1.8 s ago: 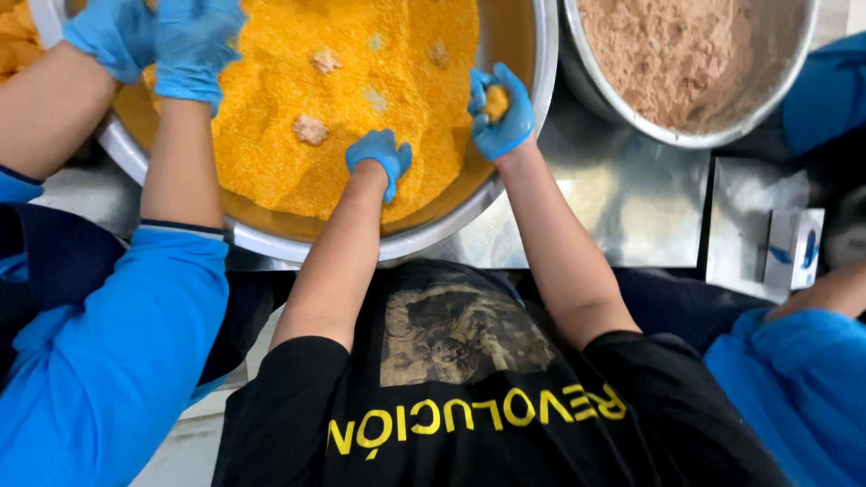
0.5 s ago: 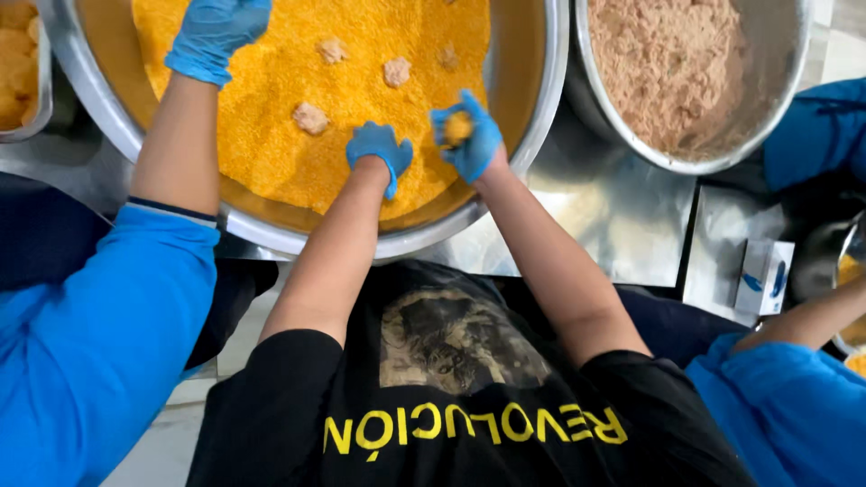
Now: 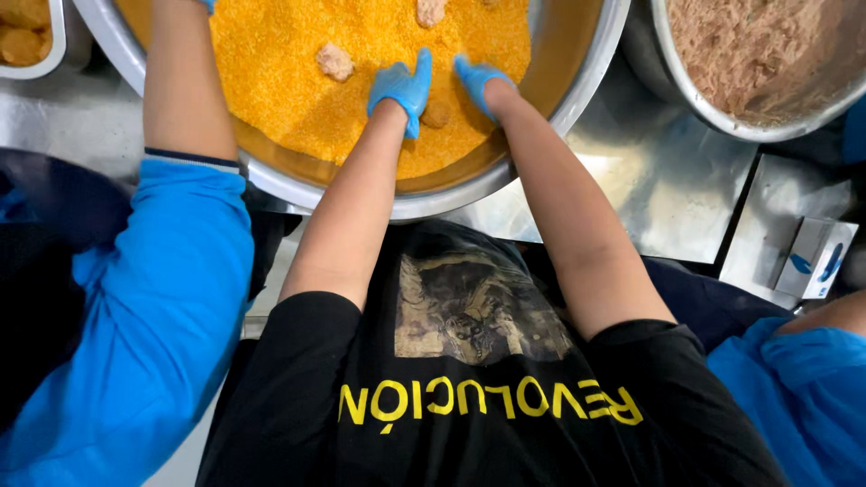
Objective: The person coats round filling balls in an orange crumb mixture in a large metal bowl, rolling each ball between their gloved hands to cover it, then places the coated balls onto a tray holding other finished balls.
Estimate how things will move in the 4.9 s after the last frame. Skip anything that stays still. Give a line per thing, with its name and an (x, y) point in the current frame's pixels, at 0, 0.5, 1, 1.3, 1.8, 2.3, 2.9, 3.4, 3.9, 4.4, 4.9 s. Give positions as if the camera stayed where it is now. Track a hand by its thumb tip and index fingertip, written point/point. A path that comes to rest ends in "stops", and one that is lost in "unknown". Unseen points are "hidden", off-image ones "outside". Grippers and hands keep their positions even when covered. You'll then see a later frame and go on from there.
crumb-coated filling ball: (436, 115) (431, 113) (426, 111) (423, 109) hidden hidden (414, 45) (453, 16) (464, 1) outside outside
left hand: (429, 43)/(405, 67) (458, 45)/(451, 81) (432, 49)/(405, 65) (429, 25)/(427, 62) (445, 49)/(430, 67) (377, 101)/(358, 100) (355, 119)/(345, 124) (352, 116)/(339, 127) (348, 112)/(337, 124) (356, 116)/(328, 112) (358, 117)/(332, 116)
right hand: (451, 50)/(459, 68) (451, 75)/(448, 91) (446, 51)/(446, 70) (440, 53)/(426, 82) (429, 72)/(434, 77) (384, 122)/(385, 84) outside/(394, 33) outside outside outside outside

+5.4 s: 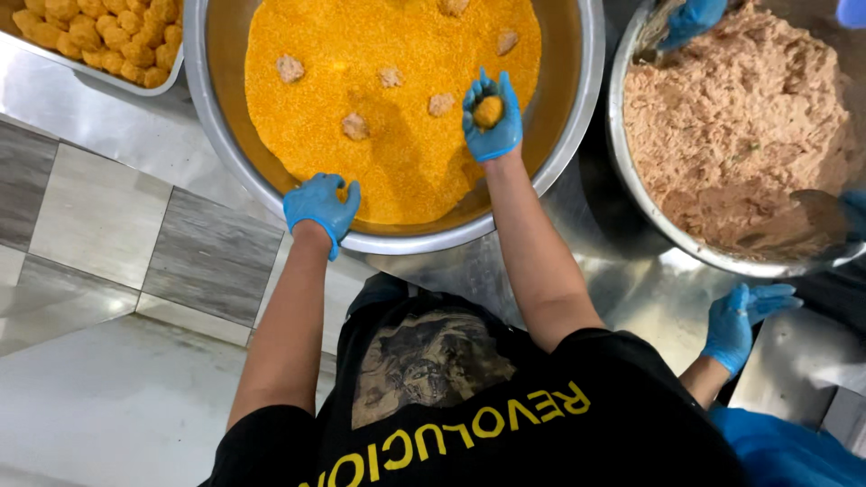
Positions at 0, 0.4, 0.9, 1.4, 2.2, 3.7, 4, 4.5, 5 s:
crumb-coated filling ball: (489, 111) (489, 117) (515, 138) (484, 183) (475, 160) (463, 140) (464, 155) (489, 150) (497, 116)
left hand: (355, 186)/(339, 187) (359, 188)/(344, 191) (335, 152)/(334, 150) (291, 101)/(296, 106) (313, 131)/(311, 127) (336, 149)/(327, 131) stops
right hand: (509, 74)/(488, 72) (498, 84)/(490, 81) (530, 101)/(508, 114) (528, 167)/(499, 162) (514, 146)/(483, 141) (496, 110)/(476, 116) (496, 120)/(482, 123) (525, 129)/(497, 110) (546, 117)/(508, 105)

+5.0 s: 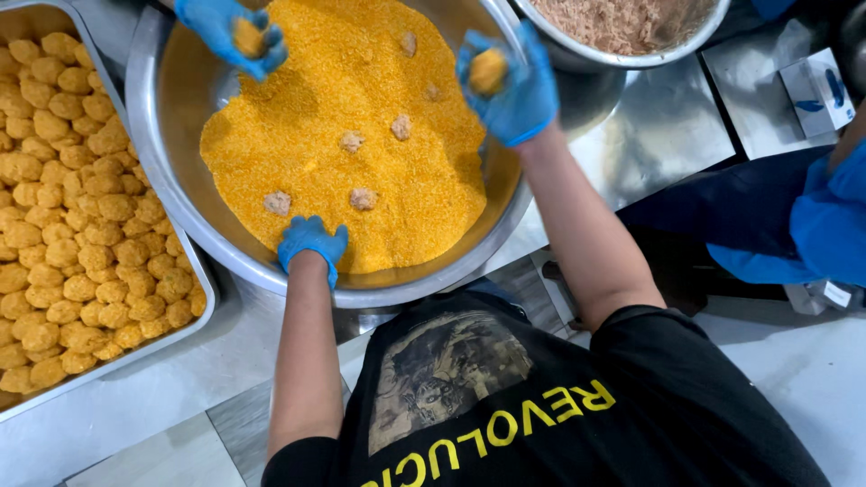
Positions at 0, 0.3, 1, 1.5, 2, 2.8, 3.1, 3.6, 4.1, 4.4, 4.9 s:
crumb-coated filling ball: (487, 72) (519, 64) (542, 36) (511, 59) (465, 110) (481, 125) (484, 103) (496, 127) (512, 53) (506, 93) (531, 101)
right hand: (528, 38)/(492, 55) (531, 4)/(520, 41) (579, 7)/(540, 11) (526, 28)/(512, 38) (492, 60)/(474, 77) (495, 71)/(482, 85) (500, 72)/(487, 86) (496, 80)/(493, 106) (552, 48)/(479, 49) (527, 48)/(501, 52) (530, 66)/(513, 70)

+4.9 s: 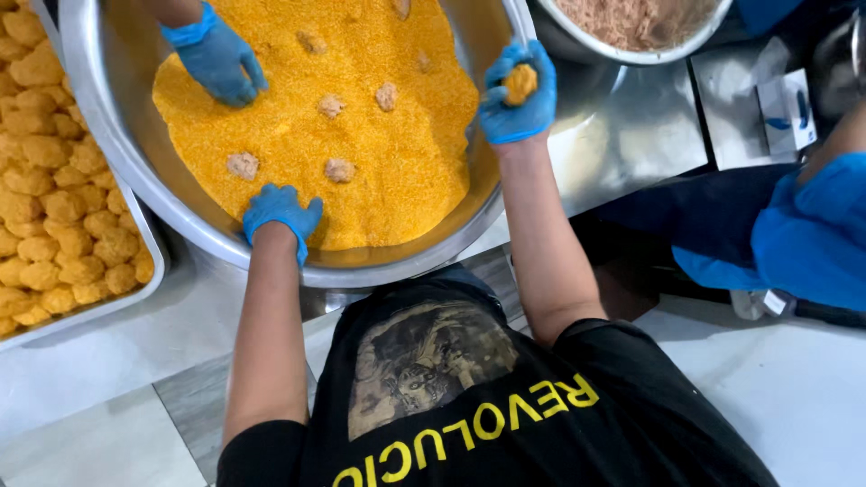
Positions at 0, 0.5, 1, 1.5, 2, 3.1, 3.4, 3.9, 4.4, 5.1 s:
crumb-coated filling ball: (520, 84) (505, 67) (490, 57) (401, 188) hidden (470, 87) (465, 117) (444, 110) (471, 89) (469, 86)
right hand: (522, 47)/(505, 48) (522, 24)/(483, 23) (532, 24)/(496, 27) (431, 123)/(439, 133) (382, 168)/(388, 157) (486, 59)/(442, 67) (466, 77)/(446, 88) (466, 74)/(445, 74) (478, 59)/(453, 67) (478, 49)/(453, 61)

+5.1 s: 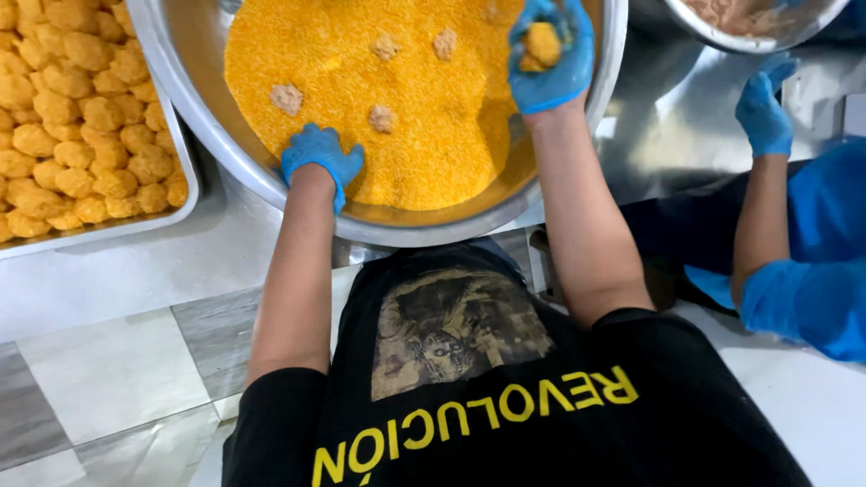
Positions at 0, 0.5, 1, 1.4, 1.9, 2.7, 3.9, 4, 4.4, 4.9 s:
crumb-coated filling ball: (541, 45) (537, 38) (450, 93) (412, 116) (437, 117) (417, 140) (407, 130) (402, 129) (395, 131) (407, 135)
left hand: (360, 150)/(331, 138) (360, 151)/(331, 140) (368, 86)/(401, 90) (387, 98)/(414, 91) (417, 129)/(422, 94) (409, 117)/(424, 114) (373, 109)/(407, 97) (368, 105)/(402, 100) (358, 100)/(395, 99) (386, 124)/(435, 123)
right hand: (563, 2)/(533, 12) (577, 2)/(544, 7) (487, 52)/(449, 49) (442, 118)/(440, 87) (453, 100)/(437, 84) (422, 135)/(420, 123) (415, 184)/(419, 107) (443, 166)/(447, 91) (431, 141)/(442, 85) (424, 128)/(422, 131)

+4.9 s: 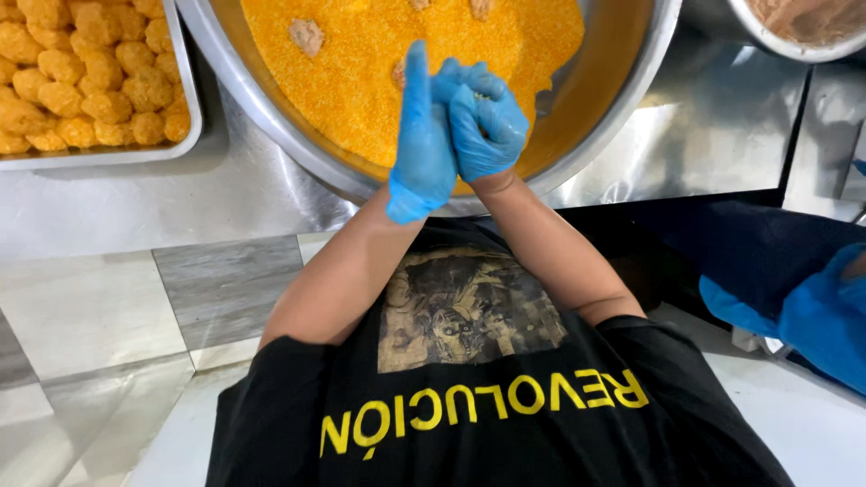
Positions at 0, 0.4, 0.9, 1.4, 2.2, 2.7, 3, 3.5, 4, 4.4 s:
crumb-coated filling ball: (434, 99) (446, 105) (456, 91) (457, 100) (460, 112) (471, 99) (502, 102) (504, 103) (448, 125) (461, 118)
left hand: (416, 82)/(468, 90) (411, 58)/(469, 56) (413, 53)/(469, 55) (432, 50)/(473, 61) (435, 62)/(470, 81) (420, 58)/(478, 62) (482, 101)/(478, 65) (448, 89)/(485, 95) (439, 76)/(458, 93) (443, 92)/(473, 75)
right hand: (459, 92)/(455, 96) (481, 79)/(454, 71) (505, 88)/(493, 58) (459, 68)/(448, 68) (567, 33)/(493, 39) (552, 101)/(513, 79) (565, 60)/(503, 64) (536, 52)/(495, 78) (561, 52)/(511, 58) (467, 147)/(474, 82)

